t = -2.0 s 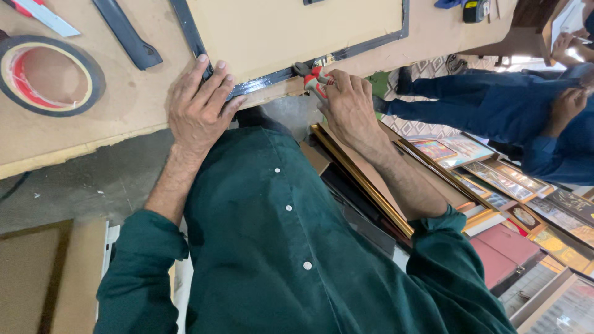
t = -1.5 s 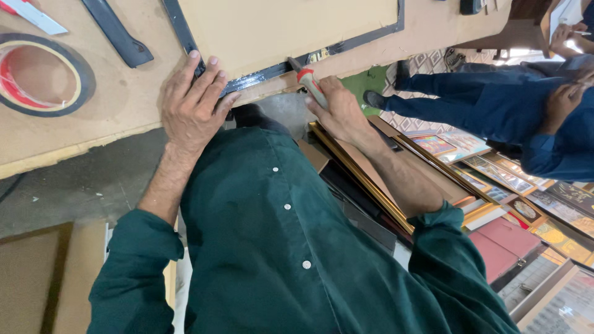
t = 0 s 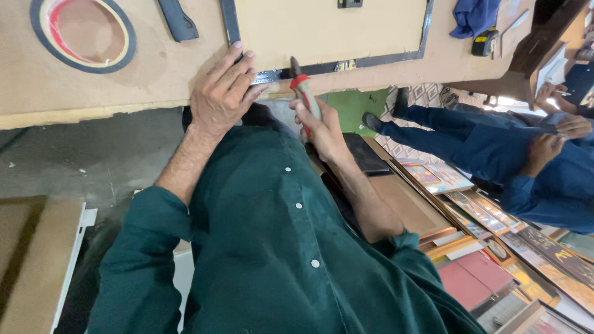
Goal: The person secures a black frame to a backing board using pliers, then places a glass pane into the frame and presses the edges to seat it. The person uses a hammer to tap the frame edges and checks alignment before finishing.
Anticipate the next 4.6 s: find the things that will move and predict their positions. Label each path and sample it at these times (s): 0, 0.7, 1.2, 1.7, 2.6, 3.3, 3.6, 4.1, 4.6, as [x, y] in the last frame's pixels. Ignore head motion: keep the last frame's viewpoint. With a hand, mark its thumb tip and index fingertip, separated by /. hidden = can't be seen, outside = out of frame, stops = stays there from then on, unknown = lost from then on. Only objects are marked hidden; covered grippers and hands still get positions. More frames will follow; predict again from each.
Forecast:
red-handled pliers: [303, 89] [444, 38] stops
black picture frame: [325, 26] outside outside outside [344, 37] outside outside [307, 2] [291, 6]
backing board with stand and photo: [327, 30] [327, 30] outside outside outside outside outside outside outside
left hand: [260, 87]/[251, 73] [233, 72]/[206, 50] [211, 67]/[187, 62] [181, 64]/[193, 45] [323, 73]/[305, 58] [277, 69]/[279, 74] [280, 72]/[287, 77] [273, 79]/[280, 92] [256, 83]/[269, 104]
right hand: [302, 109]/[298, 102] [427, 58]/[443, 42] [401, 48]/[402, 32] [422, 42]/[410, 36] [409, 33]/outside outside outside outside outside

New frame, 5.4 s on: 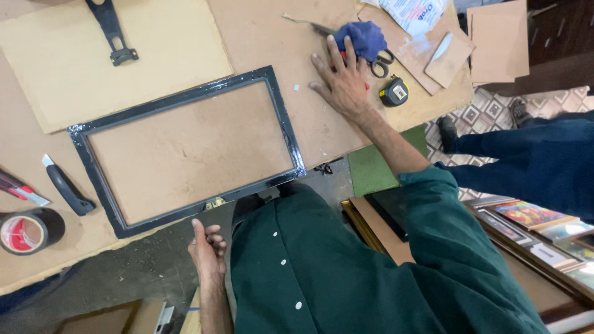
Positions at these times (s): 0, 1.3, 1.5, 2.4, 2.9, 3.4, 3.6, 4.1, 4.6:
clear glass pane: hidden hidden hidden hidden hidden outside outside outside [316, 314]
left hand: [193, 223]/[216, 230] [238, 299]/[244, 285] outside [299, 331]/[287, 317] outside/[242, 323] outside/[219, 327] outside/[219, 325] [248, 309]/[245, 299] [206, 271]/[213, 254]
right hand: [307, 84]/[309, 53] [200, 258]/[186, 256] outside outside outside outside outside outside outside

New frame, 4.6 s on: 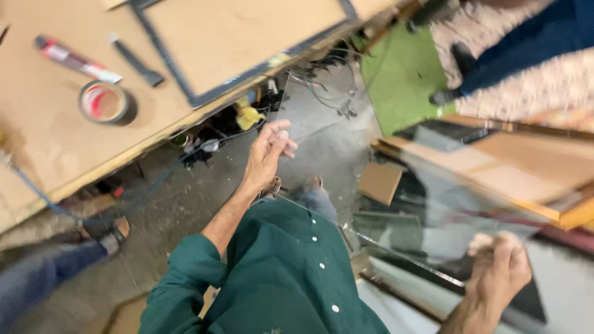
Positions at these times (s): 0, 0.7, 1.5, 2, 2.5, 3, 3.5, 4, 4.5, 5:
black picture frame: [246, 32] [246, 32] [246, 32] outside outside outside outside outside outside outside
clear glass pane: [399, 190] outside outside [255, 3] [256, 5] [257, 5] [251, 11] [250, 17] [258, 9] [260, 12]
left hand: [282, 134]/[284, 122] [158, 39]/[147, 30] [165, 82]/[159, 78] [193, 98]/[181, 92] [196, 96]/[184, 96] [194, 99]/[175, 94] [195, 107]/[178, 104] [194, 109]/[177, 107] [193, 100]/[174, 99] [195, 106]/[174, 100]
right hand: [507, 240]/[496, 239] outside outside outside outside outside outside outside outside outside

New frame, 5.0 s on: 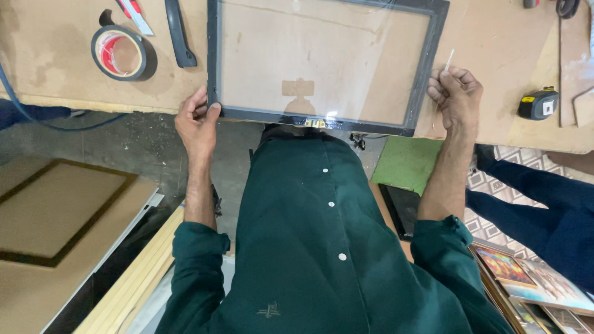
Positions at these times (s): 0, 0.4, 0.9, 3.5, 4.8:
black picture frame: [320, 59] [323, 59] [320, 56] [290, 55] [317, 42]
clear glass pane: [332, 63] [334, 63] [334, 59] hidden [335, 46]
left hand: [217, 103]/[203, 84] [217, 93]/[209, 76] [232, 66]/[223, 57] [286, 122]/[286, 115] [212, 94]/[205, 81]
right hand: [445, 70]/[447, 68] [447, 66]/[447, 61] [458, 60]/[456, 58] unknown

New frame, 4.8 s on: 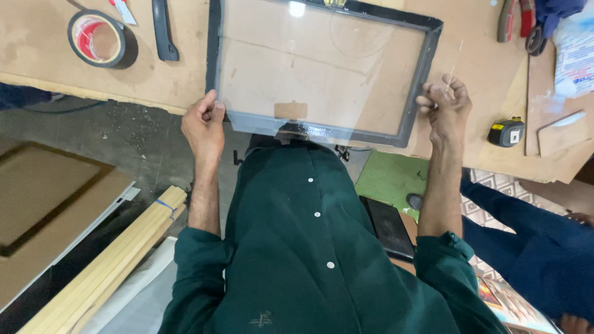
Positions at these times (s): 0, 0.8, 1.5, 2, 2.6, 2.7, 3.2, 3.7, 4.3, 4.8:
black picture frame: [318, 69] [308, 69] [311, 71] [315, 77] [306, 79] [303, 75] [304, 67] [309, 71] stops
clear glass pane: [334, 74] [317, 75] [321, 75] [325, 80] [316, 82] [314, 78] [316, 74] [337, 88] [326, 92] [327, 93]
left hand: [220, 105]/[213, 92] [212, 108]/[203, 101] [218, 123]/[209, 108] [222, 131]/[210, 109] [210, 135]/[198, 112] [207, 132]/[195, 108] [207, 121]/[193, 97] outside outside unknown
right hand: [435, 88]/[446, 79] [423, 85]/[437, 78] [425, 86]/[436, 87] [427, 102]/[433, 94] [419, 109]/[424, 102] [417, 106]/[422, 99] [419, 101]/[426, 94] [480, 76]/[466, 81] [464, 91]/[453, 97] [466, 88]/[456, 95]

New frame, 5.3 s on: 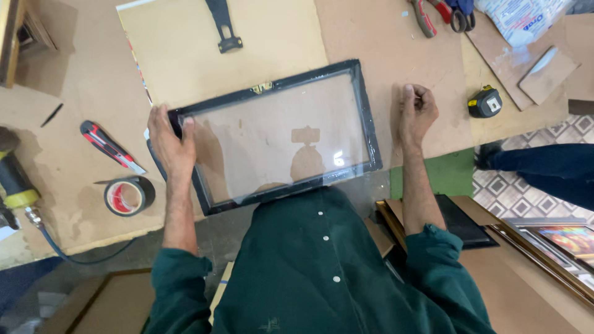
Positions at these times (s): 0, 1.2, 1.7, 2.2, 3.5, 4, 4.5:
black picture frame: [277, 137] [275, 126] [281, 132] [286, 132] [275, 127] [274, 129] [263, 131]
clear glass pane: [299, 137] [287, 126] [291, 130] [294, 132] [284, 127] [282, 132] [273, 134]
left hand: [191, 122]/[162, 107] [201, 188]/[195, 182] [203, 182]/[196, 174] [215, 206]/[208, 200] [199, 177]/[194, 167] [200, 171]/[194, 163] [193, 179]/[187, 170]
right hand: [407, 88]/[409, 89] [392, 120]/[396, 112] [387, 103]/[388, 98] [391, 100]/[391, 98] [386, 107]/[387, 104] [386, 110]/[386, 106] [381, 115]/[381, 110]

